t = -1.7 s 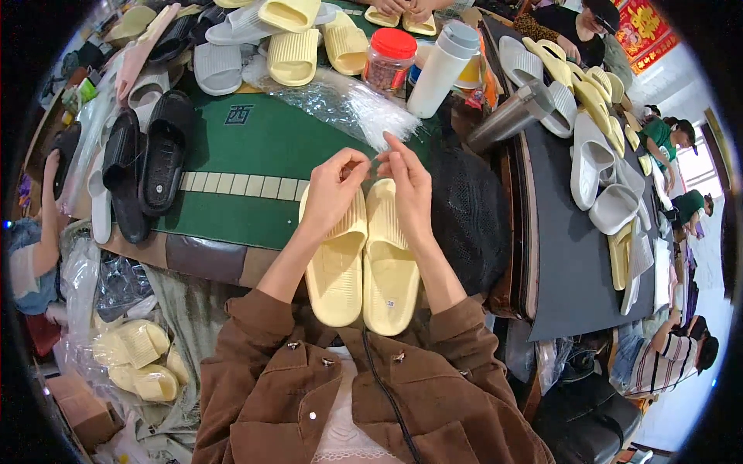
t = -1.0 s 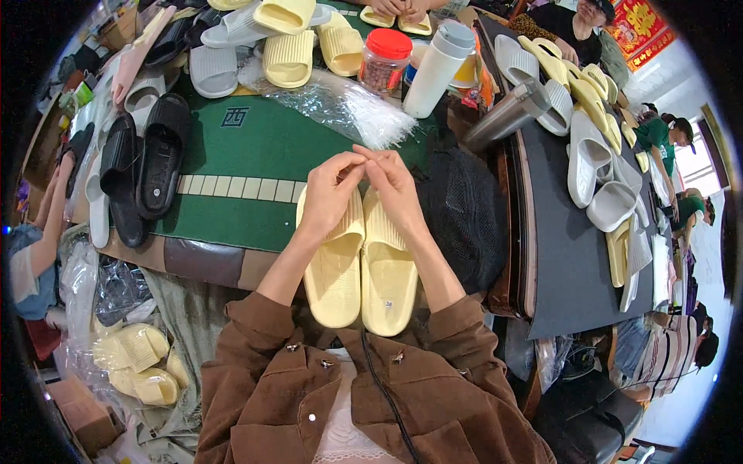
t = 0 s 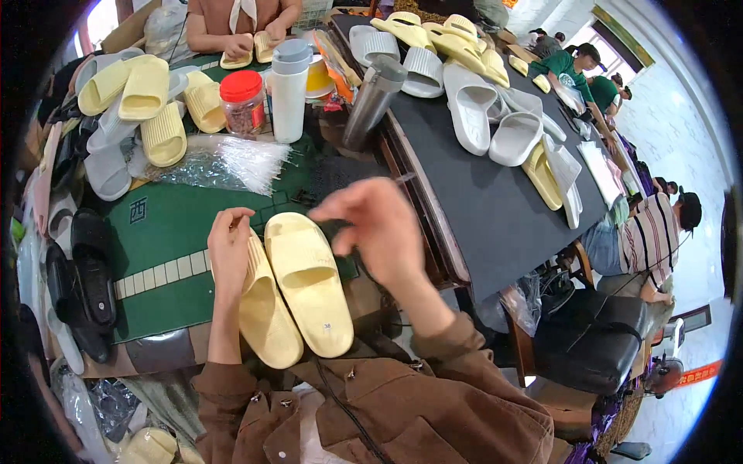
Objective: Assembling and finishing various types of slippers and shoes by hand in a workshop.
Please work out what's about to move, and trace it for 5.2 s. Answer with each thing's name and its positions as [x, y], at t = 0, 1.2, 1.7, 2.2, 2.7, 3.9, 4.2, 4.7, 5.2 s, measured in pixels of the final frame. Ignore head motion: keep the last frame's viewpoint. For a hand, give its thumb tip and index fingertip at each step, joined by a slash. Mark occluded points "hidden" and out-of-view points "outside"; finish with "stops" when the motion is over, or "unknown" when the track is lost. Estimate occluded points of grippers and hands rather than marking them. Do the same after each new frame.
yellow slipper: [262, 304] [262, 304] [262, 304] [262, 304] [262, 304] [76, 269] [67, 277] [49, 290] [38, 312]
yellow slipper: [309, 282] [309, 282] [309, 282] [309, 282] [309, 282] [110, 257] [100, 267] [76, 269] [57, 265]
light gray slipper: [515, 137] [545, 122] [517, 190] [478, 195] [471, 193] [481, 214] stops
light gray slipper: [527, 107] [517, 99] [466, 123] [467, 135] [464, 134] [486, 169] stops
left hand: [244, 220]/[248, 215] [247, 219]/[252, 216] [248, 219]/[253, 216] [250, 217]/[254, 214] [262, 281]/[265, 271] [118, 277]/[104, 267] [103, 288]/[91, 277] [73, 291]/[66, 288] [45, 275]/[42, 260]
right hand: [378, 180]/[346, 199] [585, 156]/[564, 146] [591, 221]/[572, 212] [536, 193]/[536, 192] [490, 165]/[486, 155] [503, 204]/[503, 186] stops

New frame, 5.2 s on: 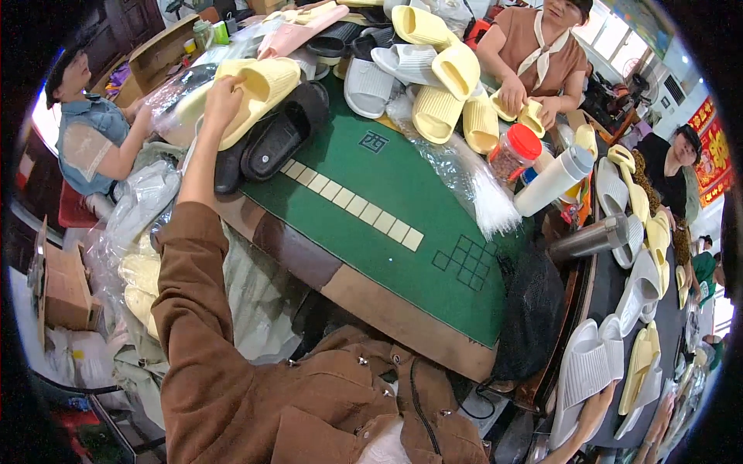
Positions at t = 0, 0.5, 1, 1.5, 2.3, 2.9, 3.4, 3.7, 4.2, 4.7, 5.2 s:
yellow slipper: [200, 104] [212, 102] [245, 94] stops
yellow slipper: [255, 97] [262, 95] [285, 103] stops
light gray slipper: [579, 377] [527, 361] [432, 271] [429, 280] [414, 276] [421, 292] [422, 292] [430, 293] [431, 294] [441, 296] [441, 296]
light gray slipper: [611, 348] [575, 318] [483, 268] [480, 284] [481, 311] stops
thin clear plastic tie: hidden hidden hidden hidden hidden hidden hidden [497, 218] [503, 225] [451, 228] [510, 319]
left hand: [237, 91]/[245, 79] [263, 94]/[267, 74] [370, 209]/[386, 194] [420, 262]/[430, 232] [453, 282]/[463, 247] [463, 298]/[472, 263] [462, 293]/[471, 260] [472, 292]/[476, 257] [469, 291]/[475, 257] [468, 275]/[473, 246] [432, 276]/[440, 270]
right hand: [597, 383]/[610, 368] [562, 361]/[566, 341] [464, 281]/[466, 280] [506, 284]/[509, 263] [636, 270]/[611, 230] [531, 228]/[537, 217] [507, 232]/[500, 228] [500, 221]/[496, 216] [509, 221]/[511, 219] [505, 235]/[501, 231] [563, 320]/[556, 317]

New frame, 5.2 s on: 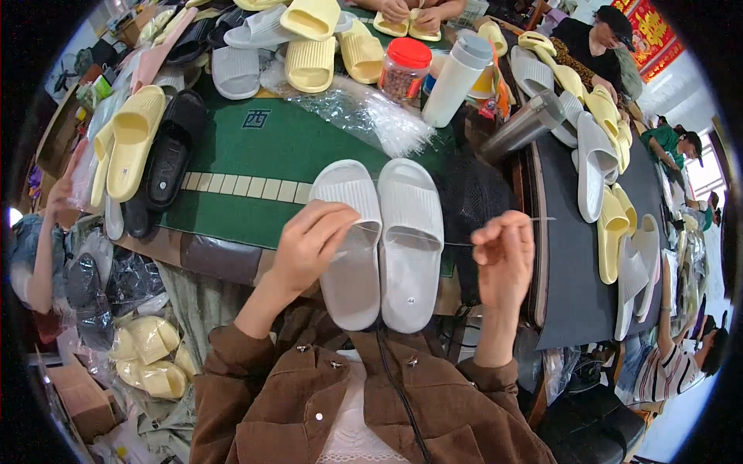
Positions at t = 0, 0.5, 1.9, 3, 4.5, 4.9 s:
thin clear plastic tie: [447, 242] [419, 286] hidden [391, 183] [387, 152] [382, 151]
left hand: [346, 227]/[351, 217] [357, 312]/[367, 303] [397, 243]/[373, 231] [399, 244]/[374, 229] [380, 159]/[380, 156] [375, 149]/[374, 150]
right hand: [514, 224]/[503, 223] [461, 278]/[453, 273] [397, 254]/[396, 242] [397, 160]/[386, 152] stops

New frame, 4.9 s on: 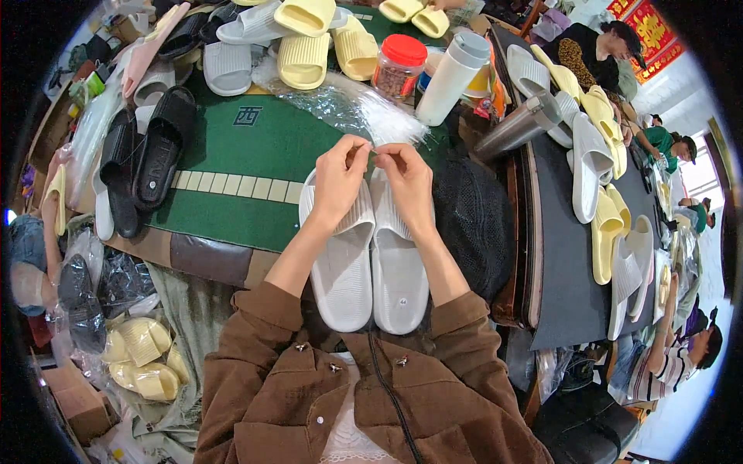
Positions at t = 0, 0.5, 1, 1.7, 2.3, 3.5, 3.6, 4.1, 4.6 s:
light gray slipper: [623, 281] [623, 281] [623, 281] [623, 281] [623, 281] [580, 252] [578, 252] [573, 273] [576, 264]
pair of pink slippers: [641, 262] [641, 262] [641, 262] [641, 262] [641, 262] [641, 262] [641, 262] [641, 262] [626, 264]
thin clear plastic tie: [374, 150] [374, 152] [377, 155] [367, 150] [500, 270] hidden hidden hidden hidden
right hand: [385, 157]/[381, 150] [381, 157]/[379, 151] [384, 154]/[382, 152] [374, 154]/[370, 143] [604, 275]/[573, 258] [596, 252]/[608, 239] [596, 252]/[607, 239] [588, 264]/[599, 255] [635, 275]/[646, 265]

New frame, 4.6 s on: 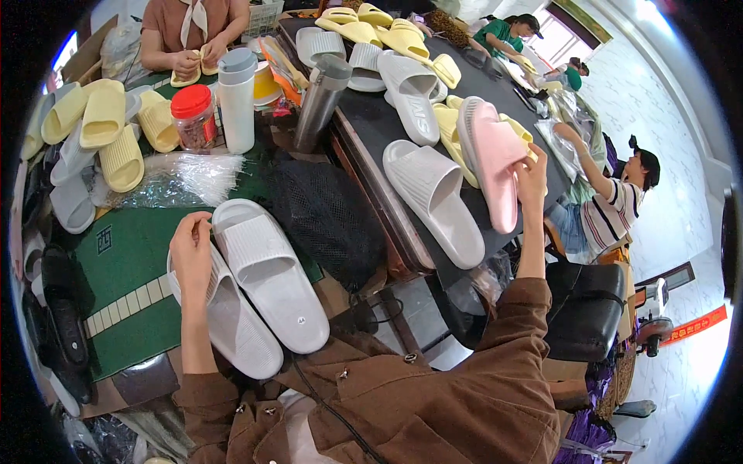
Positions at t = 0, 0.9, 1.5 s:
light gray slipper: [233, 311] [233, 311] [199, 297]
pair of pink slippers: [493, 157] [518, 158] [382, 254]
left hand: [202, 222]/[205, 217] [246, 279]/[239, 263] [244, 293]/[229, 278]
right hand: [517, 158]/[524, 143] [547, 157]/[542, 150] [506, 212]/[527, 176]

